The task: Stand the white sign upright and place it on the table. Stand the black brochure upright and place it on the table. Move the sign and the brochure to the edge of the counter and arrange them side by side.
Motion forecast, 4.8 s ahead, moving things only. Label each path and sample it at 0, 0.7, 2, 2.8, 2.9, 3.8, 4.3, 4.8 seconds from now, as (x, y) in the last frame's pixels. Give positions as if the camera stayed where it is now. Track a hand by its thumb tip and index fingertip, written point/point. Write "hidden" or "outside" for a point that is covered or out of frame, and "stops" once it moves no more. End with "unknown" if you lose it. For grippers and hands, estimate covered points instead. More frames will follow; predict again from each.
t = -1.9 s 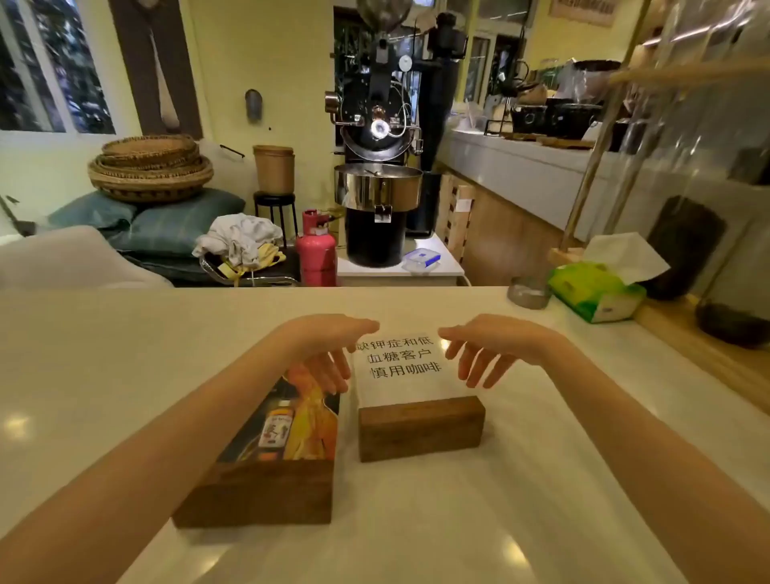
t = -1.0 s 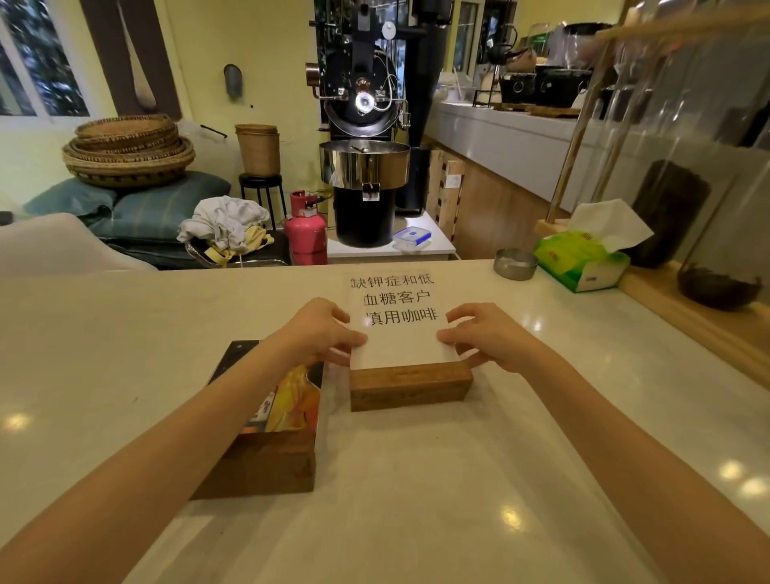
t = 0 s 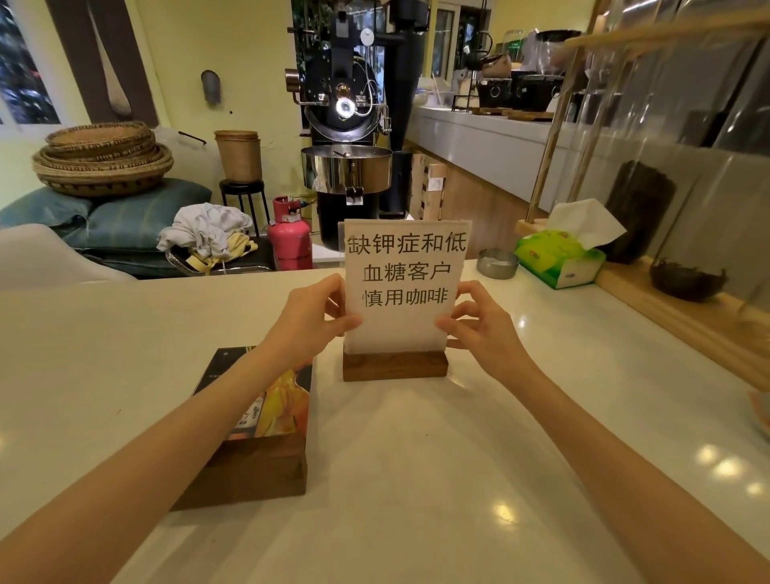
black and orange brochure with wooden base: (253, 417) (253, 417) (251, 372) (251, 330) (251, 332) (252, 334) (251, 334) (264, 325)
left hand: (360, 313)/(357, 289) (335, 324)/(336, 310) (195, 383)/(197, 353) (200, 346)/(182, 317) (198, 349)/(180, 322) (202, 348)/(188, 333) (211, 351)/(190, 331) (227, 340)/(209, 326)
right hand: (436, 315)/(444, 294) (412, 344)/(420, 350) (290, 375)/(304, 359) (294, 347)/(305, 324) (293, 349)/(304, 326) (322, 333)/(323, 318) (425, 316)/(461, 297) (428, 312)/(449, 298)

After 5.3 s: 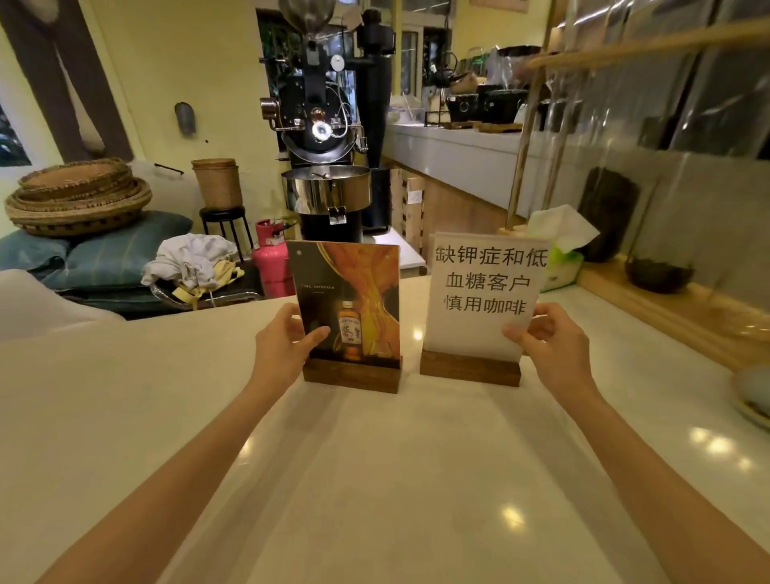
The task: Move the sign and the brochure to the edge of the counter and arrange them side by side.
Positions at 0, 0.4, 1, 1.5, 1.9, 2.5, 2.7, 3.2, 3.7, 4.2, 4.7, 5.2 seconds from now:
white sign with wooden base: (482, 311) (587, 299) (678, 292) (708, 293) (722, 298) (726, 297) (727, 297) (726, 298) (721, 302) stops
black and orange brochure with wooden base: (349, 317) (456, 288) (565, 266) (598, 259) (615, 260) (624, 258) (627, 257) (631, 256) (641, 248) stops
left hand: (327, 324)/(312, 315) (433, 294)/(417, 282) (539, 271)/(522, 257) (570, 266)/(558, 251) (591, 264)/(577, 248) (598, 264)/(590, 248) (602, 264)/(595, 246) (606, 265)/(592, 248) (622, 291)/(606, 268) (634, 323)/(605, 298) (631, 323)/(604, 294) (643, 328)/(626, 294)
right hand: (504, 326)/(520, 316) (610, 319)/(618, 298) (705, 313)/(716, 295) (730, 317)/(745, 300) (740, 324)/(758, 305) (741, 323)/(765, 306) (741, 323)/(762, 306) (742, 320)/(765, 297) (699, 207)/(702, 190) (662, 220)/(665, 219) (663, 220)/(663, 218) (709, 222)/(709, 207)

